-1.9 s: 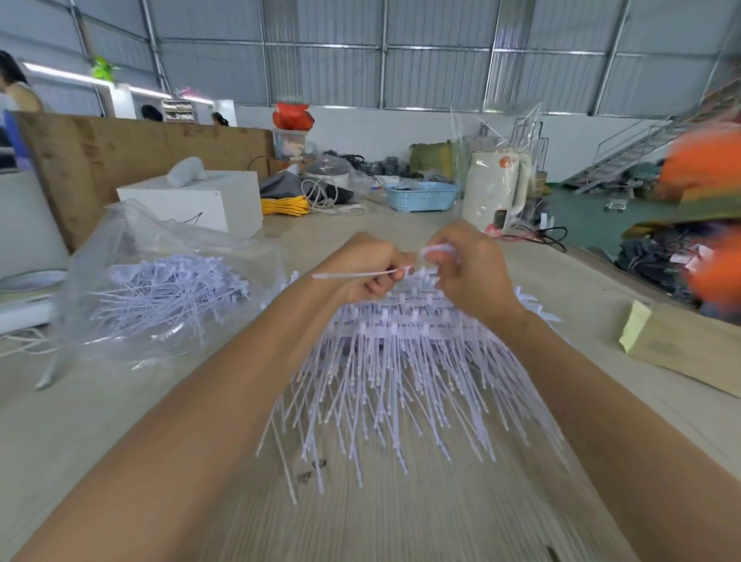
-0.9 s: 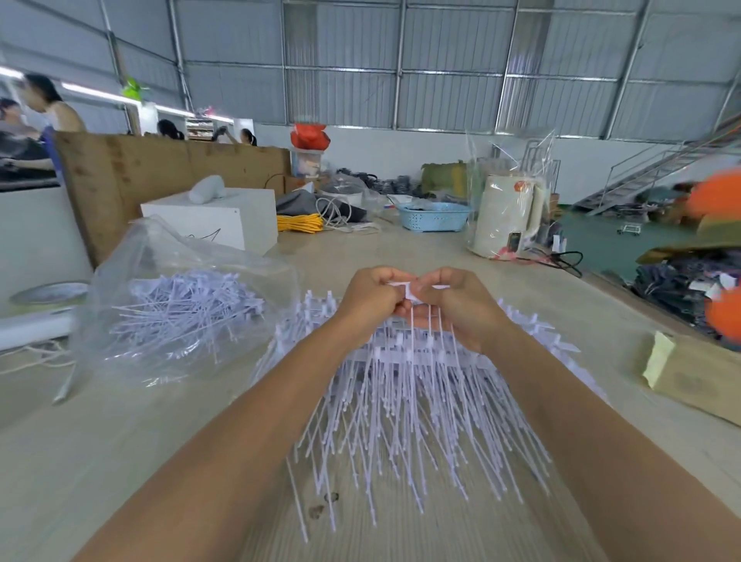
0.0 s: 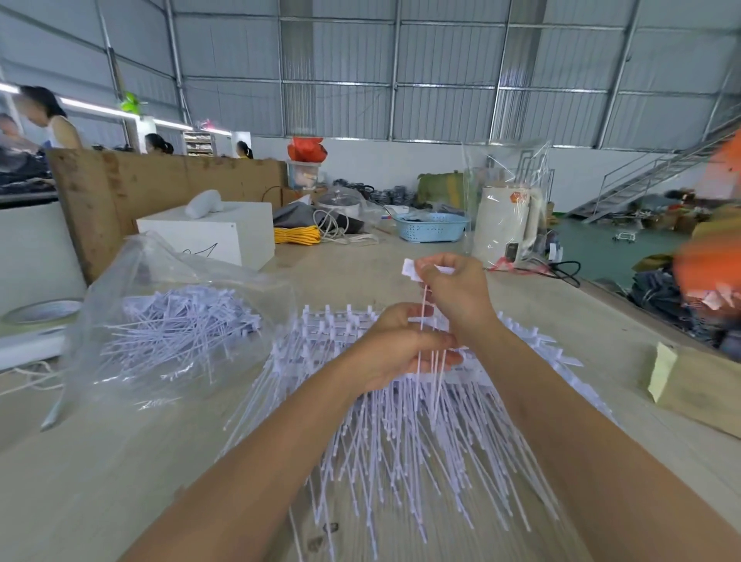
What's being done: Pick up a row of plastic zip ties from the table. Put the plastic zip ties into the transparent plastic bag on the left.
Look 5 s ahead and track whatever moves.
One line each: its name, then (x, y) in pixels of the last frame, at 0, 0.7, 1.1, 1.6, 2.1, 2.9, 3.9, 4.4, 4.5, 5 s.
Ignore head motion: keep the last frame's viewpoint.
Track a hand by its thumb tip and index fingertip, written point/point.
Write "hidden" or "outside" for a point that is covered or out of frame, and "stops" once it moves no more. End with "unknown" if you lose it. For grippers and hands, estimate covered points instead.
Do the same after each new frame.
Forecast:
white plastic zip tie row: (428, 295) (408, 279) (305, 230) (178, 308) (195, 307) hidden hidden hidden hidden hidden
white plastic zip tie row: hidden hidden hidden hidden hidden hidden (425, 277) (424, 171) (440, 190) (408, 236)
left hand: (452, 343)/(442, 314) (406, 303)/(405, 308) (302, 264)/(307, 288) (138, 325)/(138, 337) (224, 321)/(205, 313) (353, 306)/(354, 308) (421, 275)/(406, 274) (436, 157)/(439, 176) (438, 202)/(446, 219) (423, 220)/(428, 223)
right hand: (419, 260)/(415, 264) (404, 259)/(405, 268) (289, 209)/(292, 198) (201, 300)/(216, 280) (239, 327)/(251, 293) (387, 304)/(382, 303) (522, 306)/(527, 289) (516, 280)/(504, 280) (497, 289)/(487, 287) (476, 317)/(461, 322)

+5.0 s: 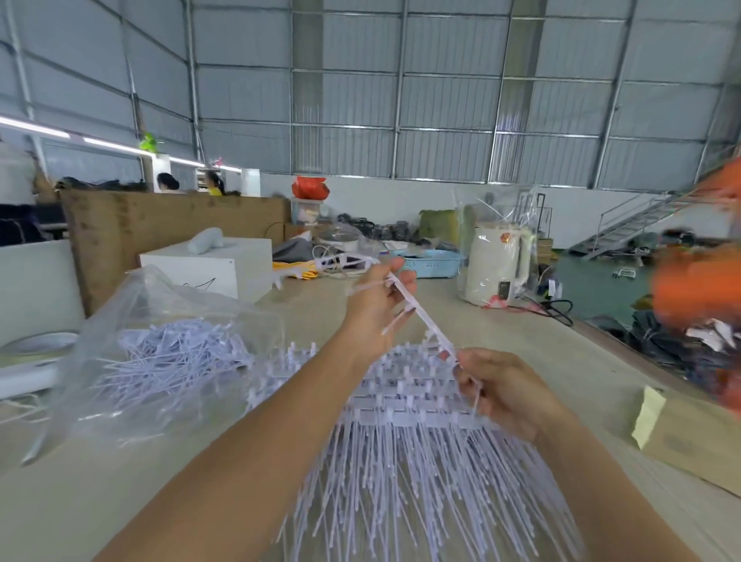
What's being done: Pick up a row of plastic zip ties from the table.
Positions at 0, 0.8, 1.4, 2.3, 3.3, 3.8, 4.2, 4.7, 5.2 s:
white plastic zip tie row: (388, 278) (345, 367) (334, 386) (349, 385) (315, 386) (326, 384) (333, 385) (388, 375) (360, 387)
left hand: (402, 264)/(406, 267) (409, 420)/(411, 450) (445, 351)/(438, 352) (467, 365)/(453, 375) (446, 389)/(444, 361) (444, 384)/(414, 381) (432, 363)/(423, 379) (431, 356)/(418, 365) (416, 392)/(425, 399)
right hand: (454, 359)/(440, 363) (457, 372)/(465, 380) (476, 366)/(461, 365) (473, 373)/(470, 375) (459, 346)/(459, 356) (442, 361)/(433, 362) (440, 365)/(440, 372) (441, 355)/(442, 359) (452, 358)/(448, 359)

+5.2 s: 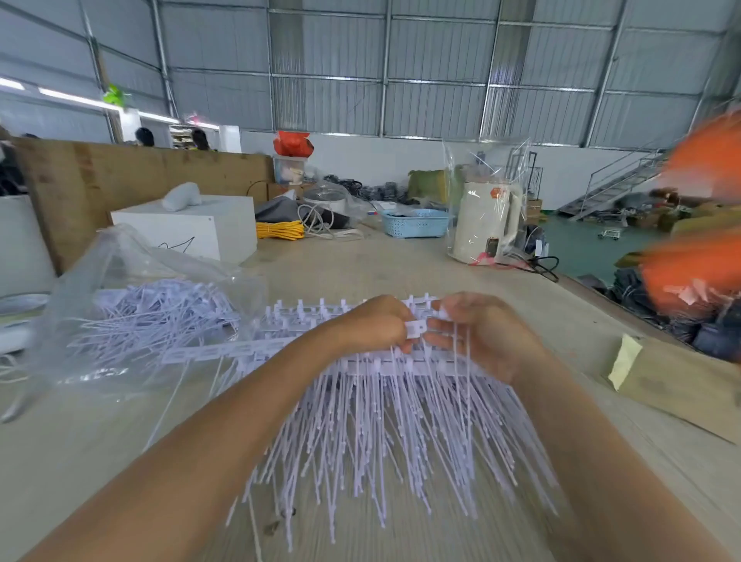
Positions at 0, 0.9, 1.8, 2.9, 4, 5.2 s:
white plastic zip tie row: (347, 338) (349, 333) (357, 329) (331, 329) (339, 321) (334, 326)
left hand: (404, 342)/(413, 348) (392, 317)/(381, 338) (375, 338)/(385, 338) (362, 316)/(340, 338) (347, 330)/(357, 313) (335, 315)/(321, 327)
right hand: (439, 307)/(435, 308) (401, 320)/(401, 320) (419, 304)/(418, 306) (374, 323)/(373, 325) (362, 307)/(361, 310) (343, 329)/(344, 323)

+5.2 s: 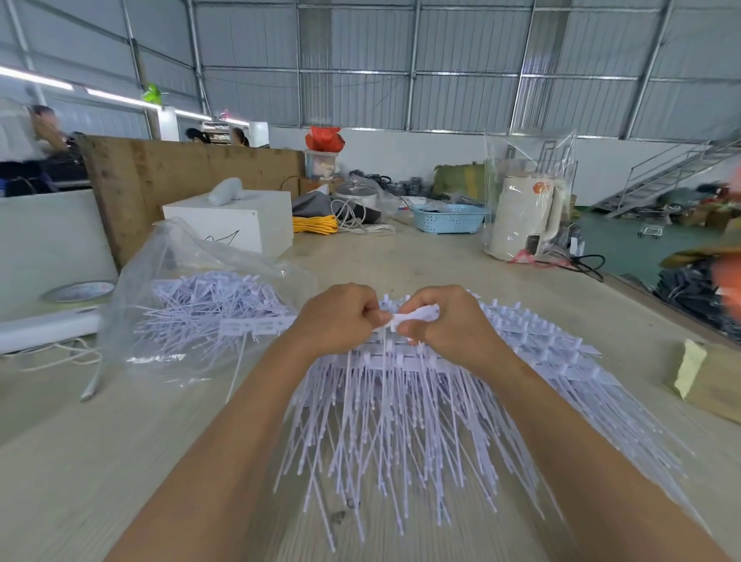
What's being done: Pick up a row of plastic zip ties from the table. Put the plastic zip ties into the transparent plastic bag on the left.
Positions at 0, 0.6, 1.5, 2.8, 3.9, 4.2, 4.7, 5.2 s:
white plastic zip tie row: (388, 322) (436, 296) (507, 295) (199, 294) hidden hidden hidden hidden
white plastic zip tie row: hidden hidden (315, 345) (315, 345) (353, 349) (393, 315) (424, 324) (423, 323)
left hand: (388, 311)/(376, 322) (403, 295)/(381, 313) (447, 289)/(438, 304) (202, 308)/(208, 317) (414, 355)/(400, 338) (440, 327)/(434, 313) (447, 328)/(434, 326) (428, 319)/(424, 335)
right hand: (397, 325)/(398, 319) (428, 290)/(436, 286) (488, 248)/(495, 249) (258, 303)/(265, 300) (447, 327)/(439, 325) (457, 310)/(443, 317) (454, 318)/(451, 325) (442, 323)/(447, 333)

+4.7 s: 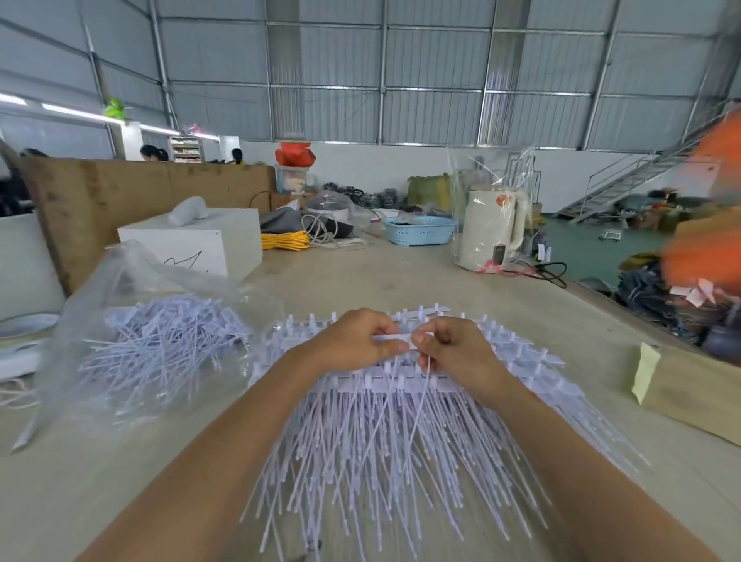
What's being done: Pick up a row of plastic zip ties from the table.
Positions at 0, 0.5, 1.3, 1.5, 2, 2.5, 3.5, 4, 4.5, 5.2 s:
white plastic zip tie row: (388, 341) (387, 340) (391, 329) (393, 324) (379, 312) (385, 314) (392, 321) (388, 306) (405, 319) (401, 319)
left hand: (408, 345)/(397, 343) (390, 337)/(385, 354) (391, 322)/(385, 340) (394, 317)/(389, 334) (385, 311)/(398, 308) (383, 312)/(390, 286) (388, 307)/(377, 326) (386, 302)/(372, 310) (387, 326)/(397, 337) (402, 325)/(396, 288)
right hand: (414, 335)/(412, 341) (404, 340)/(409, 350) (406, 327)/(405, 329) (406, 320)/(402, 321) (450, 248)/(450, 247) (383, 303)/(384, 304) (397, 304)/(393, 316) (405, 296)/(401, 301) (461, 266)/(461, 271) (407, 305)/(400, 310)

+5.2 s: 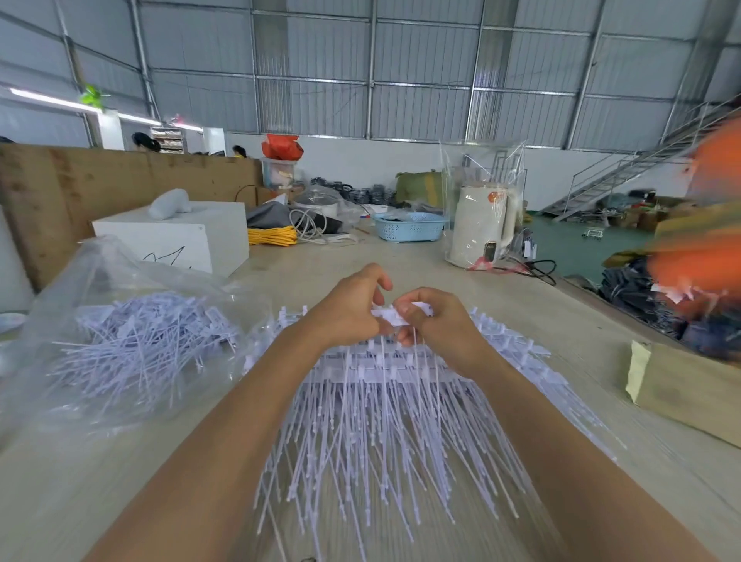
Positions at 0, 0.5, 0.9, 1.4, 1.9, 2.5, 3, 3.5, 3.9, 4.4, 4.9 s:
white plastic zip tie row: (396, 319) (394, 320) (395, 319) (429, 305) (473, 301) (406, 317) (409, 314) (413, 314) (404, 309) (512, 288) (424, 314)
left hand: (397, 325)/(391, 287) (391, 301)/(383, 316) (391, 306)/(371, 335) (387, 310)/(369, 318) (371, 333)/(378, 341) (400, 322)/(400, 294) (396, 297)/(392, 298) (405, 290)/(401, 302) (395, 303)/(385, 304) (393, 285)/(395, 274) (407, 309)/(395, 273)
right hand: (403, 305)/(395, 309) (406, 305)/(398, 310) (402, 311)/(400, 318) (437, 288)/(433, 291) (469, 259)/(465, 262) (409, 303)/(410, 311) (407, 308)/(404, 310) (417, 305)/(418, 309) (409, 299)/(410, 301) (504, 245)/(492, 244) (415, 291)/(410, 300)

